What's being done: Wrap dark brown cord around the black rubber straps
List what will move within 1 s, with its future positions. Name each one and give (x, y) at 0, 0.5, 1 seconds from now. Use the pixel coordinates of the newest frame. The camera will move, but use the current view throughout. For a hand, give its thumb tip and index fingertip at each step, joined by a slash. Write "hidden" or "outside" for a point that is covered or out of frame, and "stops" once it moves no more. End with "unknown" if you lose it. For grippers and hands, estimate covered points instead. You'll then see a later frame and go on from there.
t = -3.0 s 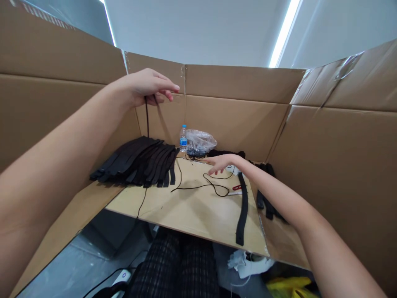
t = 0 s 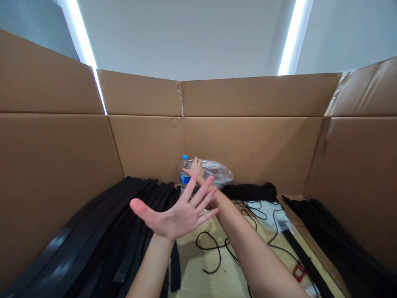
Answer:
left hand: (178, 208)/(193, 175) (148, 192)/(189, 168) (169, 200)/(202, 173)

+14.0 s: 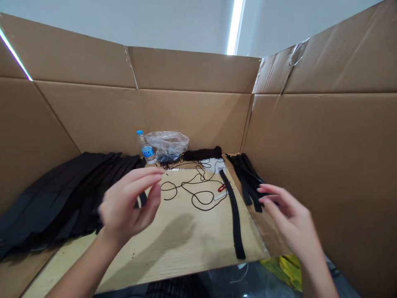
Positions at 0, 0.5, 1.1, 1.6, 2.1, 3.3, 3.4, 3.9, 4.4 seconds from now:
dark brown cord: (192, 190) (192, 190) (190, 191) (191, 192) (191, 191) (186, 191) (186, 190) (189, 200) (188, 200)
black rubber strap: (235, 211) (235, 211) (232, 207) (231, 204) (210, 191) (165, 205) (167, 203) (202, 185) (205, 209)
left hand: (156, 186)/(159, 179) (164, 201)/(168, 198) (168, 193)/(167, 195) (167, 186)/(168, 187) (167, 188)/(166, 189) (157, 183)/(155, 182) (157, 183)/(156, 183) (151, 182)/(150, 181) (152, 183)/(152, 182)
right hand: (264, 199)/(258, 189) (252, 235)/(233, 227) (242, 220)/(230, 220) (234, 216)/(229, 218) (212, 204)/(204, 202) (161, 217)/(154, 218) (157, 216)/(149, 217) (165, 180)/(166, 174) (156, 186)/(154, 182)

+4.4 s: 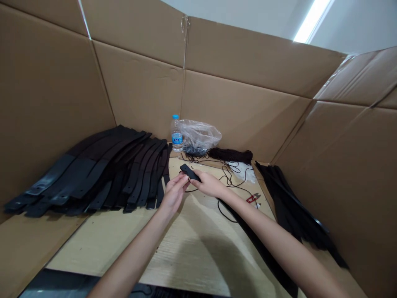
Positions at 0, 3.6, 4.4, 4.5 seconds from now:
dark brown cord: (219, 204) (230, 184) (225, 174) (225, 173)
black rubber strap: (242, 223) hidden (243, 169) (244, 166)
left hand: (189, 177)/(187, 175) (199, 139)/(198, 140) (241, 154)/(240, 159) (243, 155)/(241, 161)

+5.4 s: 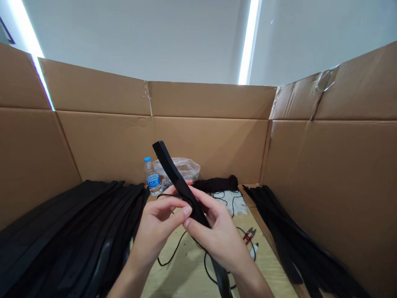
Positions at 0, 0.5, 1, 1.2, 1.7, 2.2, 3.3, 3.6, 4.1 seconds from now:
dark brown cord: (182, 235) (184, 233) (184, 233) (183, 234) (182, 235) (181, 236) (181, 199) (175, 204) (186, 204)
black rubber strap: (198, 215) (198, 216) (198, 214) (197, 216) (196, 223) (199, 218) (207, 221) (215, 222) (223, 222)
left hand: (192, 207)/(192, 211) (188, 202)/(182, 209) (190, 202)/(179, 199) (190, 202)/(181, 196) (191, 200)/(184, 191) (190, 200)/(184, 189) (140, 179)/(152, 171) (106, 188)/(124, 185) (182, 213)/(188, 200)
right hand: (183, 220)/(177, 187) (185, 216)/(174, 186) (185, 215)/(172, 193) (186, 215)/(173, 201) (186, 213)/(173, 205) (184, 211)/(173, 190) (197, 204)/(198, 187) (204, 199)/(205, 182) (213, 193)/(213, 178)

